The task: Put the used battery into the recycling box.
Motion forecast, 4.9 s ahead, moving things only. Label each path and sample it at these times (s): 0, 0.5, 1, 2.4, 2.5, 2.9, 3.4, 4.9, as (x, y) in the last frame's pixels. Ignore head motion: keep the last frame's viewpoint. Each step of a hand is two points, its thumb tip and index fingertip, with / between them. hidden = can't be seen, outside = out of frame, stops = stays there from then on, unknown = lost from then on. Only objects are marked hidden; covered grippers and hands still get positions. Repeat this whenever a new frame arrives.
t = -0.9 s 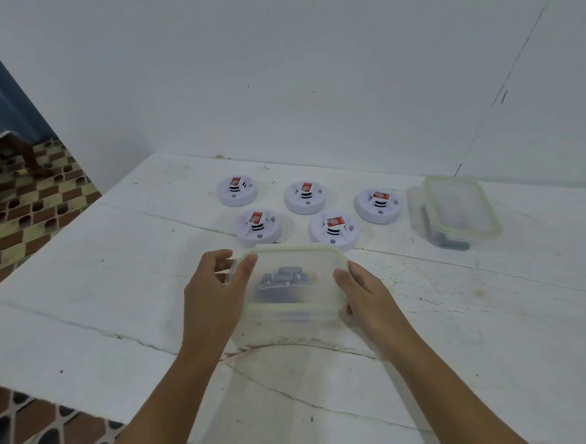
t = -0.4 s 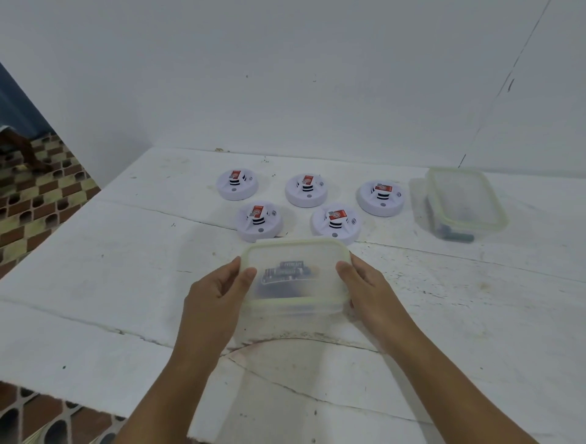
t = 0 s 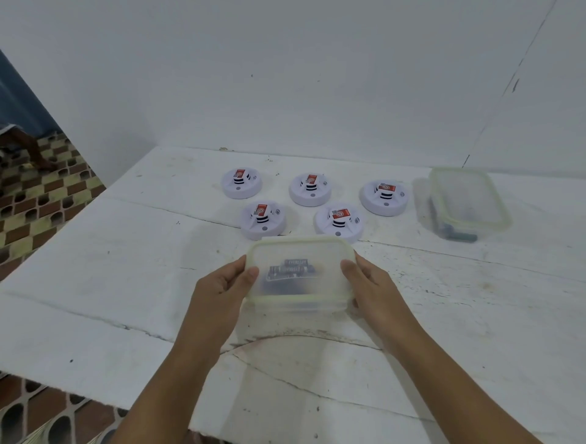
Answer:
clear lidded plastic box of batteries: (299, 274) (301, 274) (297, 273) (279, 284) (278, 283) (317, 285) (448, 299) (562, 216)
left hand: (253, 266)/(259, 251) (256, 266)/(266, 253) (309, 301)/(283, 332) (252, 274)/(265, 265) (252, 274)/(266, 265) (302, 291)/(304, 269) (427, 297)/(436, 279) (567, 246)/(539, 236)
right hand: (346, 260)/(325, 257) (345, 256)/(355, 281) (298, 241)/(291, 228) (303, 259)/(321, 288) (302, 259)/(322, 288) (339, 263)/(352, 279) (484, 288)/(492, 313) outside

